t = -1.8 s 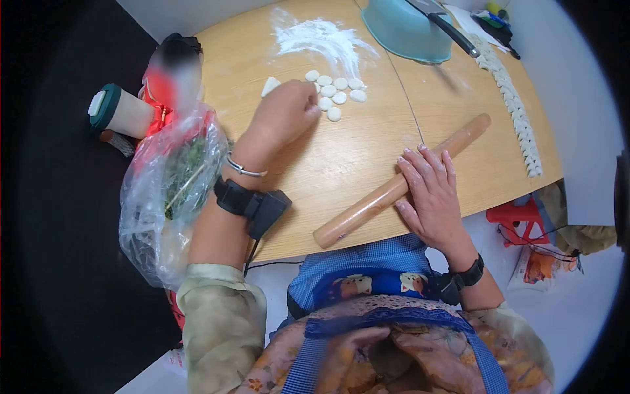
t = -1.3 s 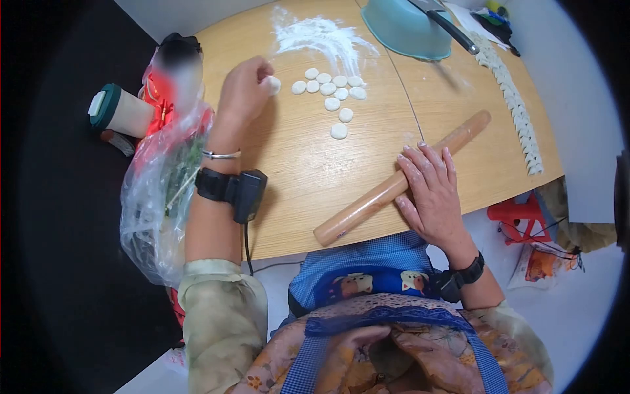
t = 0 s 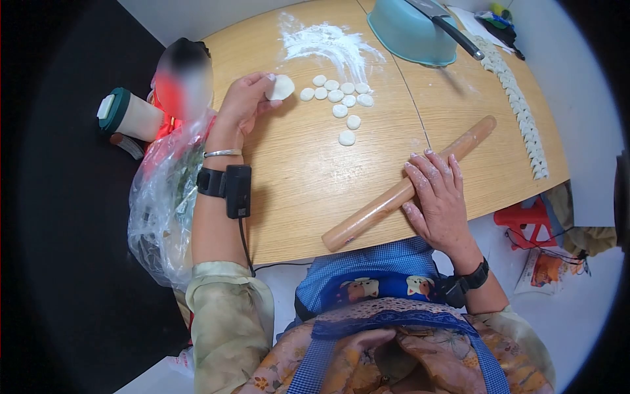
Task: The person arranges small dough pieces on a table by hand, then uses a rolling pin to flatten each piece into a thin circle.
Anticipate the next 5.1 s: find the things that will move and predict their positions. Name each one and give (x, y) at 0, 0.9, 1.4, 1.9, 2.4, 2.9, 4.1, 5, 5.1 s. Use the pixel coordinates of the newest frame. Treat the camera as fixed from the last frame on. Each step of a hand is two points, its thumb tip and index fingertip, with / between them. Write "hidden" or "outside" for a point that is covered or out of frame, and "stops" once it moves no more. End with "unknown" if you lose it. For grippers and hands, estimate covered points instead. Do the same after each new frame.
wooden rolling pin: (408, 186) (408, 186) (409, 186) (399, 182) (394, 179) (404, 189) stops
thin round dough wrapper: (281, 88) (266, 91) stops
small white dough disc: (346, 138) (346, 138) (372, 166) (379, 179) (373, 177) (374, 185) (371, 177) (374, 168) (374, 173)
left hand: (274, 74)/(279, 75) (321, 103)/(325, 99) (364, 164)/(363, 154) (376, 177)/(374, 169) (370, 173)/(372, 165) (368, 180)/(372, 170) (372, 164)/(361, 165) (368, 165)/(367, 157) (368, 167)/(368, 160)
right hand: (403, 203)/(409, 167) (405, 203)/(410, 167) (403, 202)/(408, 167) (393, 188)/(398, 155) (389, 174)/(390, 145) (399, 205)/(406, 167) (394, 187)/(401, 154) (399, 190)/(406, 154) (398, 189)/(406, 153)

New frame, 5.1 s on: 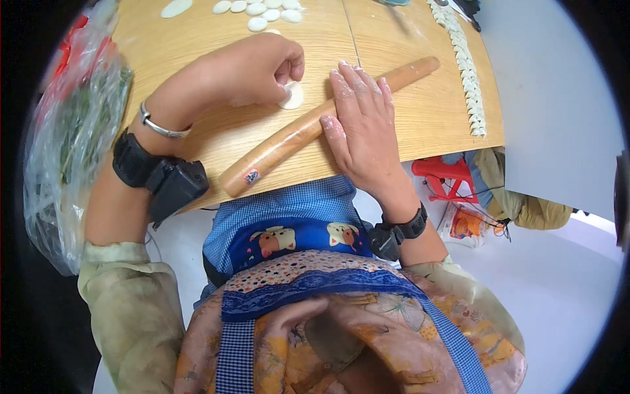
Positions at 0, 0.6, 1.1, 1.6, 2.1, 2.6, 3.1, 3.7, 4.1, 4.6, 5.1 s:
wooden rolling pin: (328, 115) (308, 85) (327, 112) (307, 86) (328, 114) (319, 101) (324, 109) (324, 107) (324, 106) (314, 92) (331, 112)
small white dough disc: (292, 97) (283, 75) (289, 100) (288, 99) (287, 97) (279, 106) (281, 111) (290, 101) (294, 97) (283, 93) (294, 100)
left hand: (285, 89)/(286, 81) (287, 75)/(279, 72) (292, 88)/(282, 89) (290, 71)/(270, 84) (282, 86)/(278, 80) (290, 80)/(279, 83) (272, 97)/(275, 86) (285, 95)/(284, 85) (288, 84)/(278, 82) (284, 76)/(273, 74) (292, 83)/(285, 81)
right hand: (323, 117)/(336, 75) (291, 59)/(305, 30) (323, 115)/(341, 70) (294, 60)/(307, 31) (330, 117)/(346, 72) (312, 91)/(329, 54) (323, 111)/(339, 67) unknown

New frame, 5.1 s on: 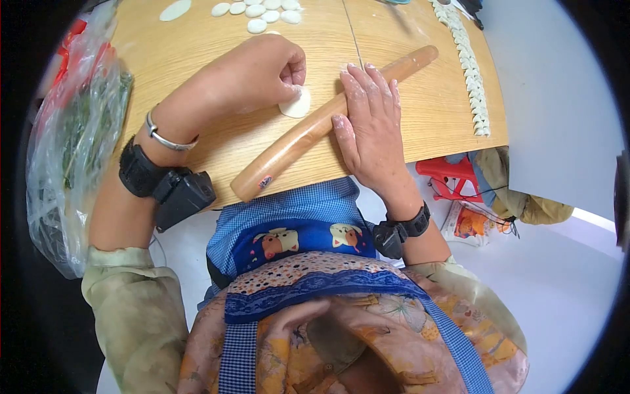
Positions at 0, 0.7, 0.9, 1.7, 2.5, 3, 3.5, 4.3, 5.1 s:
wooden rolling pin: (333, 114) (328, 108) (334, 112) (309, 84) (318, 94) (326, 104) (329, 105) (323, 98) (327, 104)
small white dough disc: (295, 102) (294, 100) (295, 102) hidden (283, 96) (293, 97) (288, 95) (297, 91) (289, 79)
left hand: (293, 85)/(287, 83) (289, 84)/(281, 80) (300, 86)/(291, 80) (286, 71)/(271, 70) (293, 78)/(281, 77) (277, 92)/(275, 82) (283, 83)/(278, 78) (281, 88)/(278, 77) (286, 68)/(284, 67)
right hand: (332, 116)/(345, 75) (328, 107)/(339, 68) (335, 117)/(349, 73) (293, 64)/(310, 32) (310, 80)/(324, 45) (326, 101)/(340, 60) (328, 104)/(343, 64) (324, 94)/(338, 55) (329, 110)/(340, 71)

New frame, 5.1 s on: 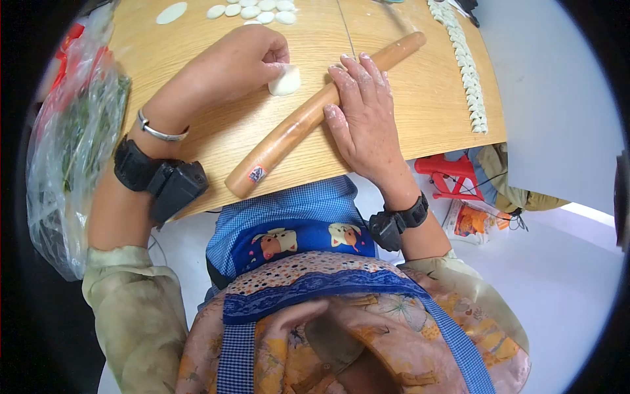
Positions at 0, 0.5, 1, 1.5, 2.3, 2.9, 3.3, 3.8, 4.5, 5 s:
wooden rolling pin: (323, 103) (321, 103) (301, 82) (326, 107) (324, 107) (317, 103) (308, 89) (326, 112) (310, 93) (325, 110)
small white dough disc: (285, 80) (279, 96) (279, 94) (280, 92) (287, 91) (281, 98) (283, 99) (286, 101) (285, 87) (289, 94)
left hand: (281, 69)/(279, 67) (285, 82)/(279, 83) (276, 73)/(276, 66) (273, 82)/(273, 68) (286, 88)/(288, 85) (292, 77)/(285, 79) (284, 81)/(273, 81) (289, 87)/(280, 86) (280, 83)/(272, 81) (286, 90)/(286, 86)
right hand: (325, 109)/(335, 70) (322, 108)/(332, 72) (288, 64)/(301, 33) (329, 116)/(346, 69) (325, 119)/(342, 71) (314, 106)/(330, 62) (298, 82)/(315, 46) (323, 129)/(344, 77) (308, 89)/(319, 49) (323, 123)/(342, 73)

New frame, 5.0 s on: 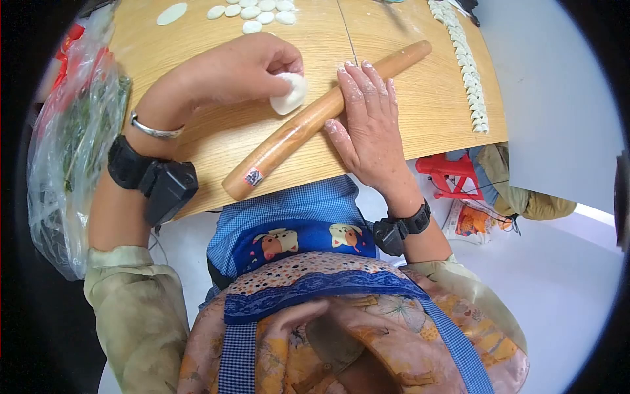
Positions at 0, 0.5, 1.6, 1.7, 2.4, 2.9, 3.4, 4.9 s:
wooden rolling pin: (325, 109) (304, 87) (316, 98) (317, 99) (321, 113) (296, 82) (325, 109) (297, 82)
small white dough disc: (289, 94) (275, 84) (290, 87) (297, 84) (283, 91) (283, 90) (283, 90) hidden
left hand: (286, 90)/(286, 86) (287, 52)/(274, 65) (288, 80)/(284, 74) (299, 79)/(296, 75) (282, 78)/(284, 67) (276, 72)/(277, 61) (275, 74)/(275, 65) (279, 69)/(261, 76)
right hand: (324, 122)/(342, 73) (296, 71)/(305, 39) (318, 98)/(329, 57) (319, 103)/(331, 60) (315, 123)/(331, 76) (286, 57)/(292, 26) (333, 116)/(345, 70) (285, 60)/(298, 30)

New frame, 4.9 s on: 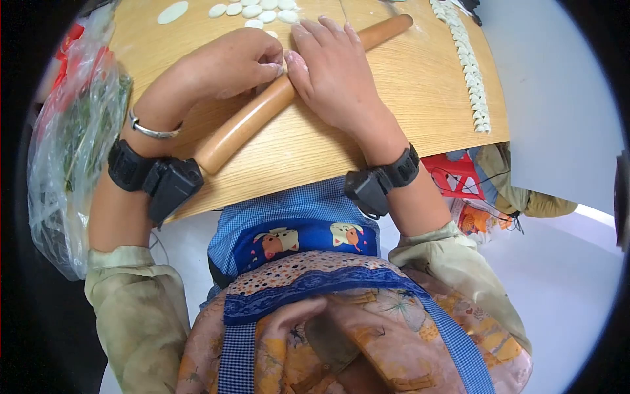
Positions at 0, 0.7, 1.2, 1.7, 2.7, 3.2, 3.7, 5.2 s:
wooden rolling pin: (299, 81) (321, 105) (321, 104) (311, 95) (312, 95) (313, 94) (307, 90) hidden
small white dough disc: hidden (282, 95) (272, 86) (275, 89) (290, 83) (279, 87) (276, 86) (279, 105)
left hand: (280, 69)/(263, 75) (276, 81)/(269, 77) (280, 84)/(284, 78) (277, 69)/(268, 70) (287, 70)/(285, 70) (275, 72)/(268, 74) (273, 72)/(263, 74) (272, 92)/(287, 78)
right hand: (287, 59)/(300, 29) (323, 115)/(342, 64) (323, 115)/(340, 67) (309, 95)/(322, 52) unknown

